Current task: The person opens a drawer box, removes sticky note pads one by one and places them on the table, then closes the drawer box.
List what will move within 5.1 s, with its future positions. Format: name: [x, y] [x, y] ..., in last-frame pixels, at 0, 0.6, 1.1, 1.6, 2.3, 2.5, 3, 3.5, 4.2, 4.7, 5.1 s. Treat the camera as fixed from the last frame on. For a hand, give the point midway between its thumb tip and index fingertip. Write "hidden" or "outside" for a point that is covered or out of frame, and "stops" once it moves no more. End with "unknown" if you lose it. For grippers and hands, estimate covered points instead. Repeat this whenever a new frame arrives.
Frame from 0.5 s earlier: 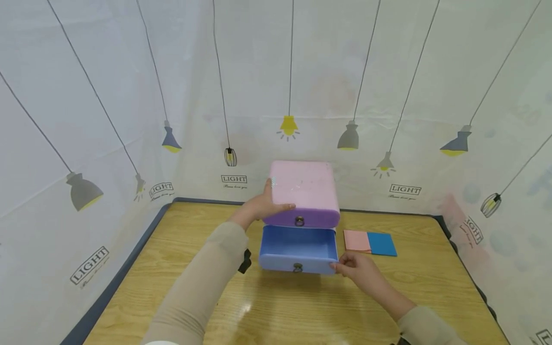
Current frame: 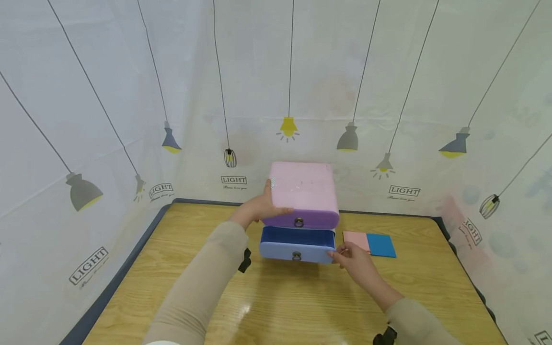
right hand: [329, 249] [331, 234] [331, 230] [330, 236] [309, 252] [302, 250] [299, 251] [297, 255] [295, 258] [294, 269] [298, 277]

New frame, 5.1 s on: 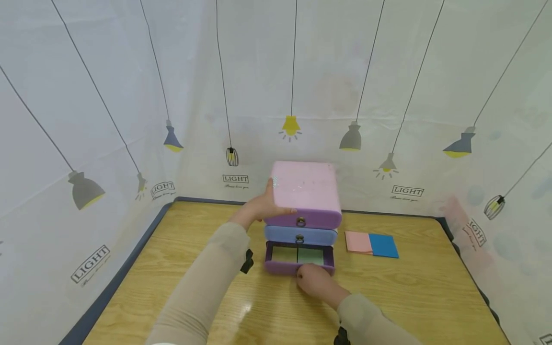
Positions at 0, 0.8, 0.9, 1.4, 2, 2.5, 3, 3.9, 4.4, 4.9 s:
light green sticky note pad: [310, 257] [310, 257] [310, 257] [310, 257] [310, 257] [310, 257] [310, 257] [307, 277] stops
right hand: [300, 277] [298, 292] [298, 292] [299, 294] [299, 277] [308, 258] [309, 258] [307, 259] [307, 261] [306, 263]

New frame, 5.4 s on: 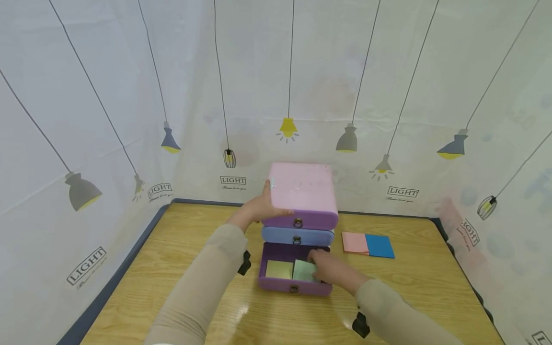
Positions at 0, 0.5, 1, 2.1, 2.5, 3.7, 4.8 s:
light green sticky note pad: [304, 271] [313, 265] [337, 260] [395, 274] [411, 271] [408, 251] [401, 245]
right hand: [311, 265] [317, 254] [338, 255] [386, 272] [401, 268] [404, 254] [397, 249]

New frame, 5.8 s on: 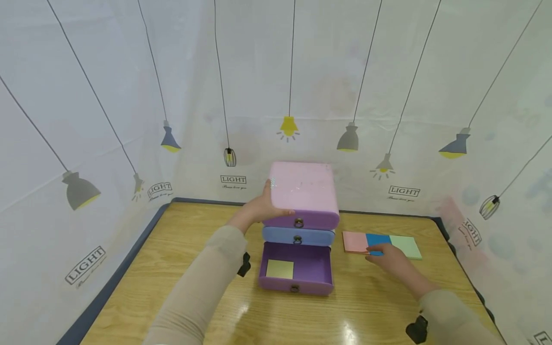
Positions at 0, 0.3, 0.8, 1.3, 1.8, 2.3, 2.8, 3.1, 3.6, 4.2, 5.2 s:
yellow sticky note pad: [280, 269] [280, 269] [280, 269] [280, 269] [280, 269] [280, 269] [279, 269] [279, 269] [279, 269] [292, 262] [341, 264]
right hand: [362, 249] [345, 250] [319, 253] [303, 254] [294, 254] [286, 255] [285, 252] [284, 257] [287, 267] [297, 250] [341, 253]

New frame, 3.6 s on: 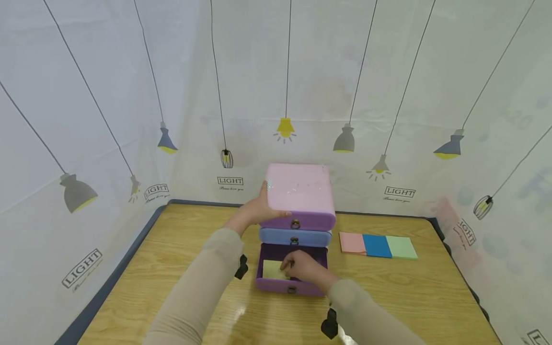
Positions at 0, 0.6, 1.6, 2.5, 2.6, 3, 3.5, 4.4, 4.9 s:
yellow sticky note pad: [276, 270] [289, 263] [337, 264] [388, 280] [391, 280] [407, 281] [426, 279] [437, 269] [434, 259]
right hand: [284, 267] [294, 251] [338, 253] [388, 270] [390, 272] [399, 279] [415, 277] [424, 271] [423, 265]

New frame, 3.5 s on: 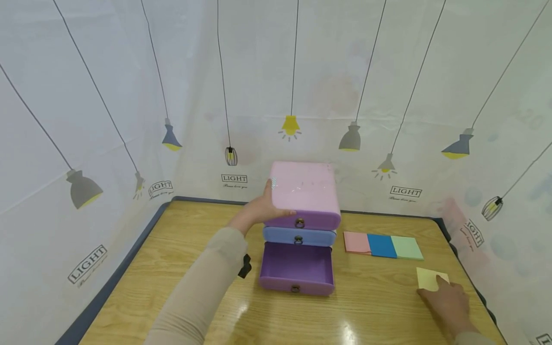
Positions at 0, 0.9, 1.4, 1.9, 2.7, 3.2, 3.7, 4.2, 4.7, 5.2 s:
yellow sticky note pad: [432, 280] [443, 270] [440, 260] [437, 256] [432, 249] [427, 249] stops
right hand: [421, 278] [429, 272] [429, 265] unknown

